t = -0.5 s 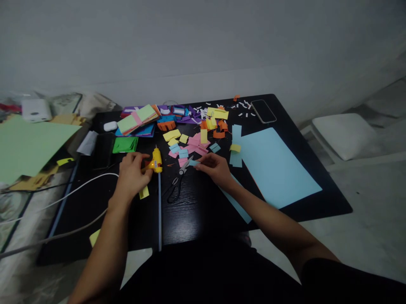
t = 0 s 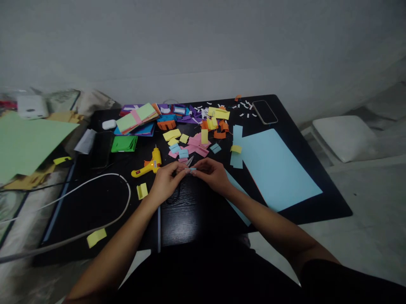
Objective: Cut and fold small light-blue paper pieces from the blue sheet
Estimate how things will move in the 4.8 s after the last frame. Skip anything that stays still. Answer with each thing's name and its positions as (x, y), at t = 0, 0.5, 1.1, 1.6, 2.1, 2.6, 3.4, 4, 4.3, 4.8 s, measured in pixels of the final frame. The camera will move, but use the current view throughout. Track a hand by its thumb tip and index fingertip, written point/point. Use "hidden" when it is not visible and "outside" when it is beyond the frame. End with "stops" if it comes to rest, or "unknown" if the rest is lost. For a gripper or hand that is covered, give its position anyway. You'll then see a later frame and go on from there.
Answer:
yellow hot glue gun: (151, 164) (151, 164) (156, 158) (157, 157) (173, 163) (179, 168) (181, 168) (184, 170) (180, 167) (178, 166)
small folded light-blue paper piece: (192, 171) (192, 170) (198, 166) (198, 161) stops
left hand: (189, 170)/(188, 170) (189, 171)/(190, 171) (158, 166)/(159, 155) (154, 168)/(153, 157) (175, 169)/(174, 169) (180, 173)/(178, 175) (182, 173)/(178, 176) (184, 175)/(180, 179) (181, 172)/(176, 177) (181, 172)/(177, 174)
right hand: (192, 174)/(195, 168) (192, 171)/(195, 164) (197, 164)/(196, 159) (196, 167)/(197, 156) (197, 165)/(201, 161) (199, 162)/(202, 158) (198, 163)/(200, 158) (199, 160)/(199, 158) stops

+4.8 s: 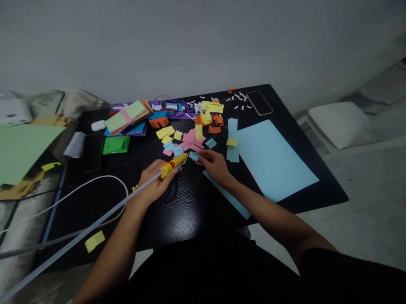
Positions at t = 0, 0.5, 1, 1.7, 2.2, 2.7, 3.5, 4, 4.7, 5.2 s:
yellow hot glue gun: (173, 165) (141, 155) (142, 154) (140, 161) stops
small folded light-blue paper piece: (194, 156) (192, 158) (188, 161) (187, 169) stops
left hand: (176, 170)/(173, 172) (139, 166)/(135, 156) (154, 158)/(156, 156) (185, 168)/(184, 169) (184, 168)/(185, 169) (181, 167)/(184, 168) (179, 167)/(177, 167) (178, 166)/(176, 168) (186, 169)/(185, 169) (182, 168)/(185, 170)
right hand: (195, 156)/(195, 154) (195, 158)/(195, 155) (190, 164)/(190, 160) (187, 171)/(189, 164) (187, 169)/(189, 168) (188, 170)/(188, 166) (188, 169)/(189, 165) (188, 168)/(190, 164) (187, 170)/(188, 167) (187, 171)/(188, 168)

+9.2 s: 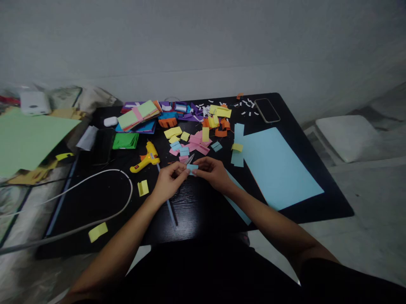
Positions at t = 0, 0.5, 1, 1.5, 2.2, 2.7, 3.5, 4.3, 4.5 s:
left hand: (191, 171)/(188, 173) (190, 170)/(190, 170) (190, 170)/(189, 171) (191, 172)/(189, 174) (185, 167)/(184, 171) (184, 166)/(184, 169) (184, 169)/(183, 173) (188, 169)/(187, 169) (190, 171)/(186, 173)

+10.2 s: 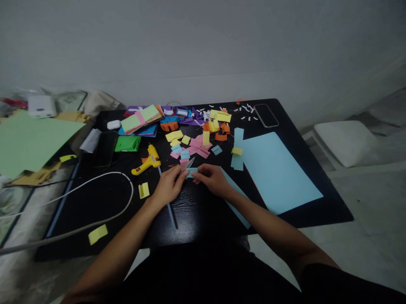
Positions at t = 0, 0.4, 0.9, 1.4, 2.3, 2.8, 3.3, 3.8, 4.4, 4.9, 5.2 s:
small folded light-blue paper piece: (192, 172) (192, 172) (192, 172) (192, 172) (185, 154) (208, 168) (227, 179) (221, 176) (208, 168) (190, 160) (185, 155)
left hand: (187, 172)/(187, 177) (188, 172)/(187, 176) (188, 172)/(187, 177) (188, 172)/(188, 177) (180, 152)/(177, 158) (202, 169)/(204, 166) (210, 177)/(222, 161) (219, 173)/(220, 174) (205, 166)/(204, 167) (188, 156)/(188, 158) (178, 154)/(184, 151)
right hand: (190, 174)/(195, 177) (191, 174)/(195, 176) (190, 174)/(195, 176) (191, 174)/(195, 176) (209, 162)/(208, 156) (220, 179)/(216, 168) (229, 162)/(228, 154) (230, 155)/(234, 144) (217, 165)/(217, 159) (276, 130)/(260, 138) (252, 139)/(236, 137)

